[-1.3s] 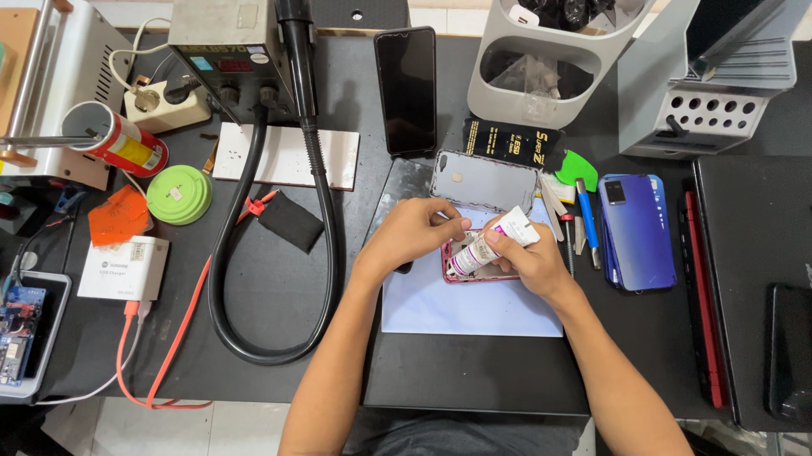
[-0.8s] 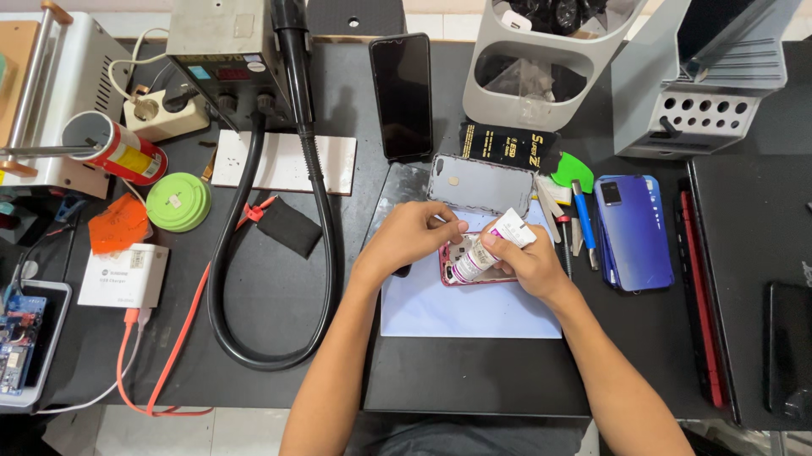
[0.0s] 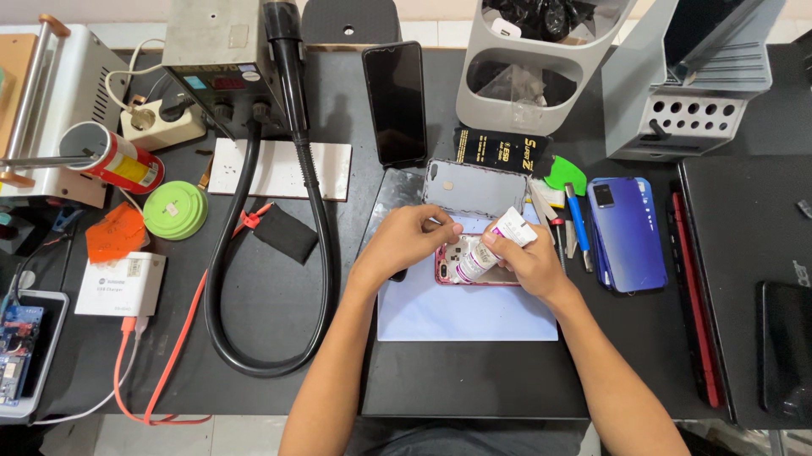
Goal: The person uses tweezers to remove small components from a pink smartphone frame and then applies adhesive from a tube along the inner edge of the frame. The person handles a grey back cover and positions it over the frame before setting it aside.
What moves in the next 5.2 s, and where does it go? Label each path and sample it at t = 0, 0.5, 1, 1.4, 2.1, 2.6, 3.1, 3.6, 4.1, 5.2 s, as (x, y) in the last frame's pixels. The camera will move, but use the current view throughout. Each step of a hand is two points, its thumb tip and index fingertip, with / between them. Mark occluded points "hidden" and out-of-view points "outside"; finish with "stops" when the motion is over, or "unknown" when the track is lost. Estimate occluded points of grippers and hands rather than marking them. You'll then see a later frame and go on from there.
white and purple adhesive tube: (495, 246) (498, 246) (502, 247) (507, 245) (518, 244) (525, 241) (533, 240) (542, 240) (548, 236) (564, 226)
right hand: (491, 238)/(486, 241) (494, 238)/(490, 242) (498, 240)/(494, 244) (504, 238)/(500, 242) (512, 236)/(508, 239) (517, 234)/(515, 235) (525, 232)/(521, 234) (534, 230)/(529, 232) (542, 227)/(538, 228) (564, 215)/(552, 213)

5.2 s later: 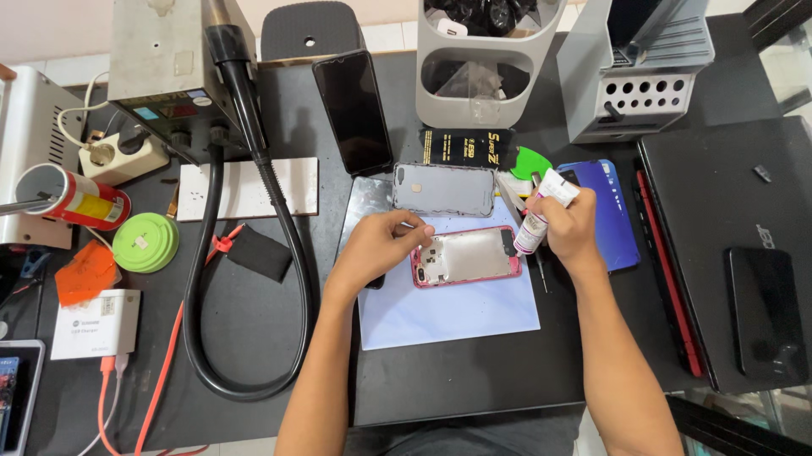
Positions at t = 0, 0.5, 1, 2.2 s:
left hand: (428, 232)/(421, 235) (425, 220)/(421, 224) (417, 209)/(414, 212) (419, 209)/(413, 212)
right hand: (541, 202)/(530, 201) (548, 194)/(538, 194) (552, 188)/(547, 188) (540, 189)/(538, 192)

